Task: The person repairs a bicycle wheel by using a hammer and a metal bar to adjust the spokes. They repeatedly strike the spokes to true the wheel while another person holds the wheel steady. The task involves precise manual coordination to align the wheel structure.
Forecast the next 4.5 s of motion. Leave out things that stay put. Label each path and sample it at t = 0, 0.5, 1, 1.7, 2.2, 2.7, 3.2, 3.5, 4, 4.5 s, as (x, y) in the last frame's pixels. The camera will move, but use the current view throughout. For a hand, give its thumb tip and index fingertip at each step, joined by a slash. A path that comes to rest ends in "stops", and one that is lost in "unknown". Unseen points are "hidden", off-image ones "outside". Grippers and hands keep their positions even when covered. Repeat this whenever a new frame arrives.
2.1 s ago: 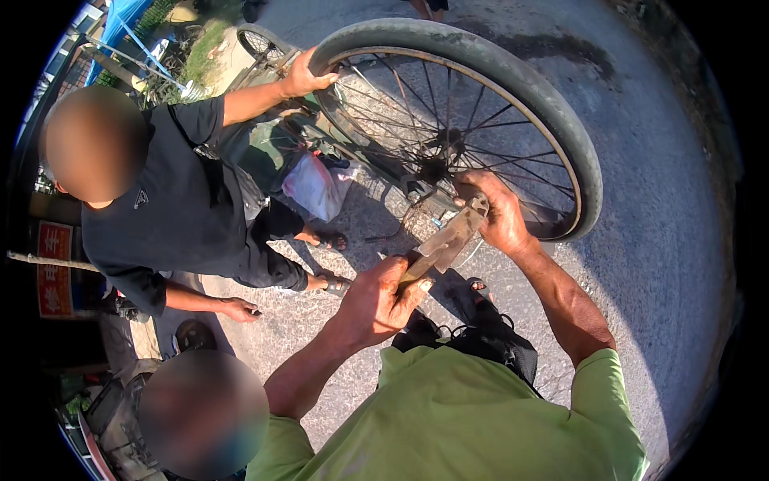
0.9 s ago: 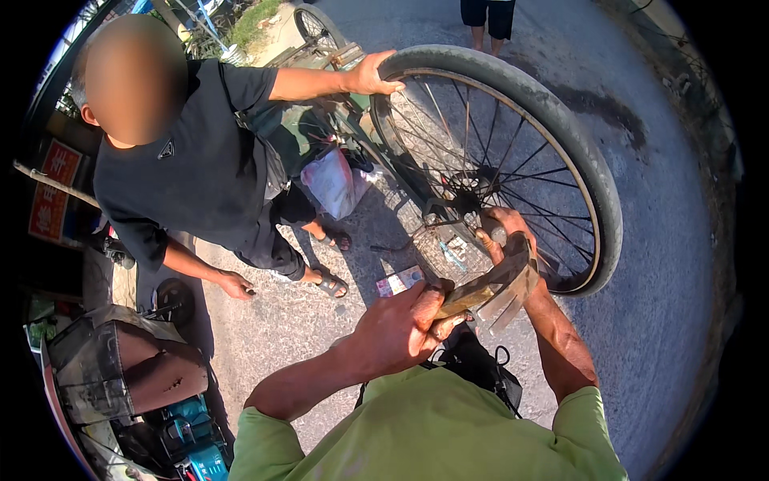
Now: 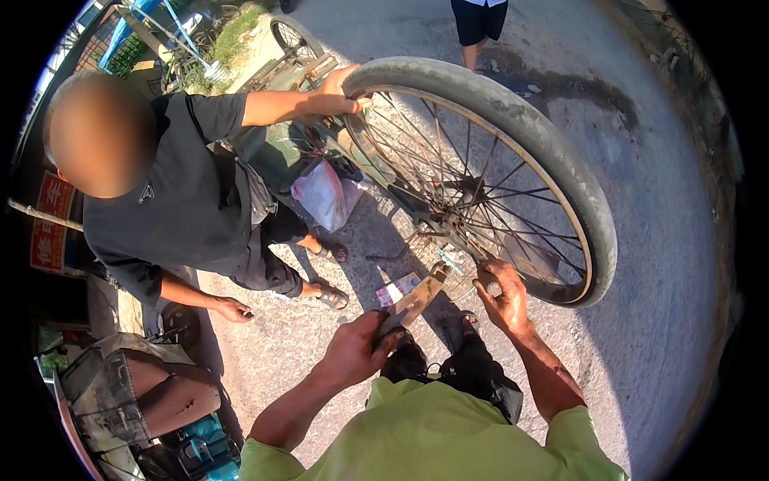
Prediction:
claw hammer with wooden handle: (402, 311) (368, 333) (392, 330) (466, 340) (468, 340) (471, 345) (478, 355) (467, 341) (480, 357) (408, 331)
wooden-handled screwdriver: (487, 280) (491, 273) (494, 267) (487, 264) (478, 262) (487, 267) (482, 264) (488, 267) (484, 260) (472, 271)
left hand: (395, 337)/(389, 320) (373, 354)/(368, 350) (392, 355)/(384, 344) (455, 367)/(455, 333) (458, 367)/(457, 331) (456, 370)/(459, 334) (466, 381)/(472, 341) (462, 366)/(462, 332) (468, 382)/(471, 343) (408, 350)/(396, 336)
right hand: (478, 285)/(486, 266) (476, 275)/(490, 256) (476, 268)/(491, 249) (472, 268)/(487, 245) (466, 270)/(480, 244) (468, 269)/(485, 251) (469, 266)/(484, 246) (471, 267)/(487, 246) (469, 262)/(485, 244) (463, 278)/(471, 260)

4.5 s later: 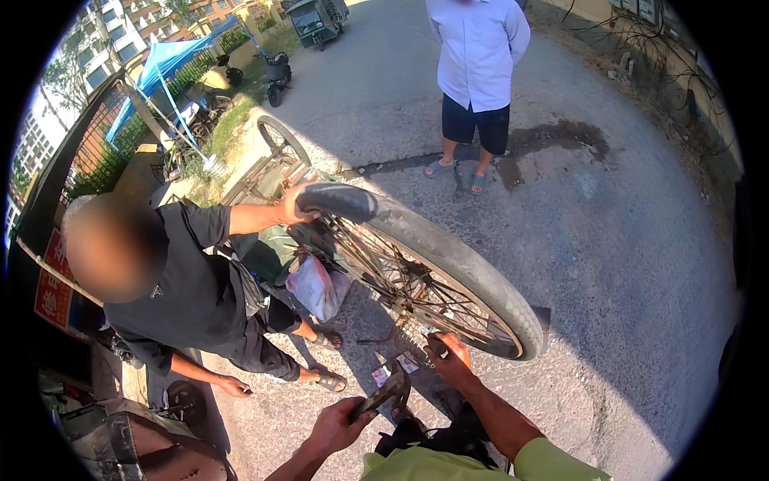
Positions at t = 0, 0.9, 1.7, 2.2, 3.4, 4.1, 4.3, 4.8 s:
claw hammer with wooden handle: (375, 399) (347, 469) (373, 332) (381, 334) (386, 309) (389, 311) (391, 311) (382, 324)
wooden-handled screwdriver: (435, 344) (480, 274) (463, 286) (463, 289) (466, 296) (470, 298) stops
left hand: (374, 414)/(366, 404) (349, 473)/outside (387, 337)/(383, 337) (395, 338)/(388, 328) (403, 306)/(399, 305) (407, 307)/(405, 311) (409, 310)/(407, 313) (401, 322)/(398, 323)
right hand: (428, 351)/(432, 334) (456, 291)/(470, 281) (444, 306)/(456, 282) (443, 309)/(455, 283) (444, 316)/(458, 289) (446, 318)/(459, 288) stops

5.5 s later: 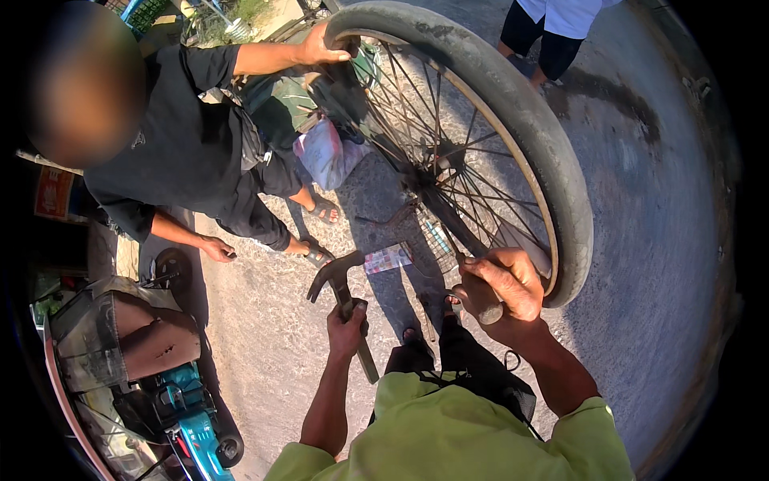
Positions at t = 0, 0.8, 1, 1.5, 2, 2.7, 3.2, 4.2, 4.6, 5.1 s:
claw hammer with wooden handle: (345, 302) (363, 317) (377, 291) (378, 272) (385, 274) (393, 276) (377, 206) (395, 131) stops
wooden-handled screwdriver: (473, 286) (469, 252) (473, 248) (474, 212) (496, 172) (492, 171) (480, 172) (478, 168) (490, 184) (485, 182)
left hand: (362, 304)/(362, 305) (375, 322)/(374, 320) (388, 296)/(387, 294) (388, 275)/(384, 271) (397, 274)/(392, 275) (406, 276)/(401, 277) (404, 200)/(396, 195) (419, 131)/(403, 122) stops
right hand: (462, 288)/(470, 261) (454, 252)/(469, 239) (453, 246)/(470, 235) (461, 216)/(470, 204) (482, 176)/(490, 168) (478, 176)/(487, 171) (471, 176)/(476, 169) (467, 176)/(476, 164) (478, 188)/(491, 178) (473, 187)/(487, 174)

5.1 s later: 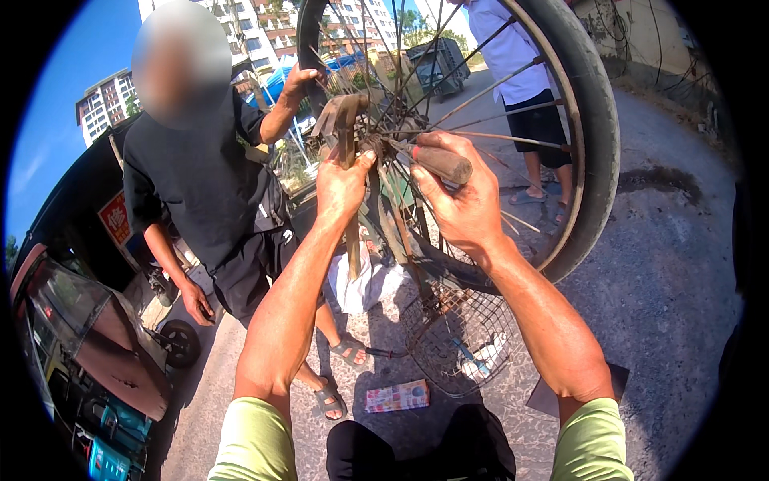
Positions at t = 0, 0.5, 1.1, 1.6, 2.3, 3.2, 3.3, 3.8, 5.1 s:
claw hammer with wooden handle: (346, 156) (345, 155) (343, 155) (342, 154) (354, 117) (364, 97) (365, 98) (341, 170) (301, 192)
wooden-handled screwdriver: (430, 159) (439, 168) (431, 157) (421, 130) hidden hidden hidden (400, 135) (442, 149)
left hand: (372, 154)/(364, 152) (372, 155)/(363, 151) (370, 157)/(361, 153) (366, 153)/(359, 155) (325, 173)/(330, 113) (342, 150)/(319, 108) (353, 162)/(325, 115) (332, 195)/(309, 170) (306, 224)/(280, 217)
right hand: (415, 173)/(425, 142) (423, 181)/(434, 152) (417, 171)/(428, 143) (404, 146)/(413, 119) (399, 155)/(399, 120) (393, 148)/(393, 126) (394, 147)/(391, 128) (407, 162)/(388, 127) (422, 158)/(431, 136)

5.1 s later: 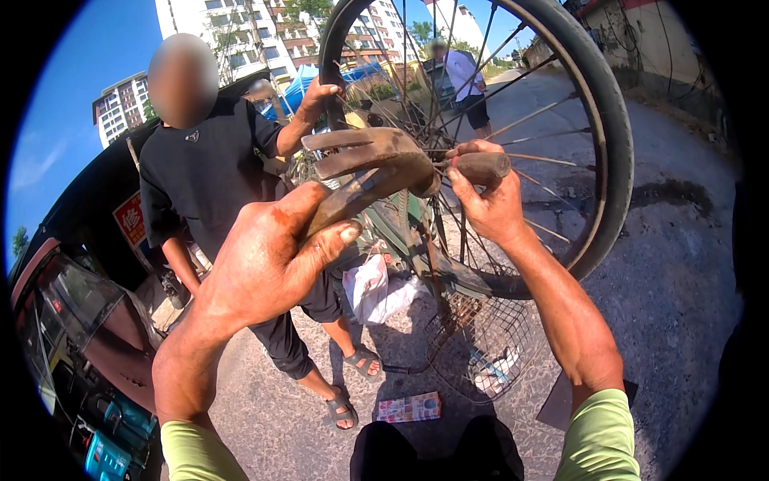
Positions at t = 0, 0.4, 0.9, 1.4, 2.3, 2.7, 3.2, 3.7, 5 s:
claw hammer with wooden handle: (342, 202) (364, 186) (517, 126) (470, 162) (347, 238) (300, 211) (306, 279) (342, 320) (454, 361)
wooden-handled screwdriver: (469, 166) (477, 168) hidden hidden (472, 169) (458, 176) (457, 187) (457, 207) (451, 207)
left hand: (347, 233)/(320, 225) (367, 216)/(333, 212) (465, 183)/(438, 154) (420, 202)/(401, 166) (359, 267)/(324, 249) (315, 243)/(289, 240) (324, 305)/(312, 277) (359, 337)/(356, 311) (446, 392)/(425, 350)
right hand: (451, 174)/(459, 153) (445, 175)/(455, 156) (438, 179)/(444, 159) (440, 179)/(445, 158) (444, 174)/(455, 157) (440, 183)/(453, 165) (441, 189)/(452, 173) (437, 210)/(450, 188) (434, 206)/(443, 187)

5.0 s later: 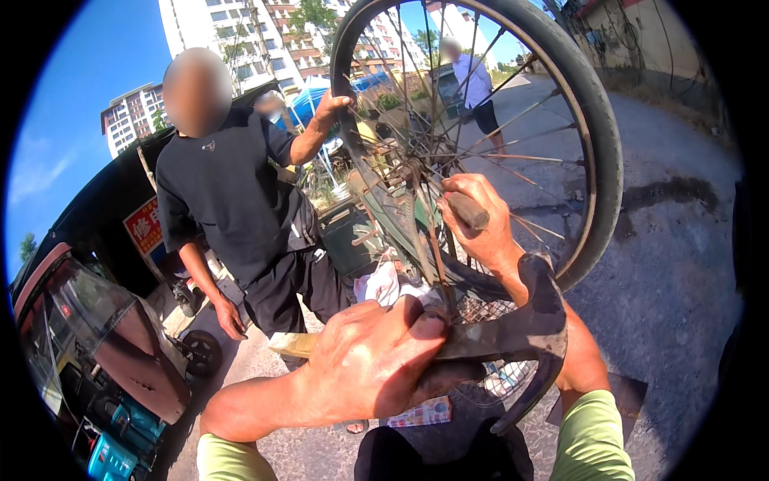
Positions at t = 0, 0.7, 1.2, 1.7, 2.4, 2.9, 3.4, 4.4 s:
claw hammer with wooden handle: (463, 342) (441, 299) (404, 329) (414, 328) (474, 325) (399, 326) (375, 340) (271, 344)
wooden-handled screwdriver: (458, 204) (452, 207) (465, 204) (468, 199) (460, 206) (477, 199) (497, 203) (314, 224)
left hand: (456, 373)/(435, 329) (445, 329)/(422, 291) (411, 348)/(380, 327) (415, 342)/(395, 329) (477, 351)/(443, 319) (395, 338)/(377, 327) (374, 345)/(373, 351) (274, 350)/(263, 360)
right hand: (443, 205)/(450, 186) (440, 206)/(446, 190) (448, 202)/(460, 186) (452, 200)/(462, 180) (444, 206)/(453, 188) (456, 198)/(466, 185) (477, 207)/(485, 192) (323, 232)/(316, 208)

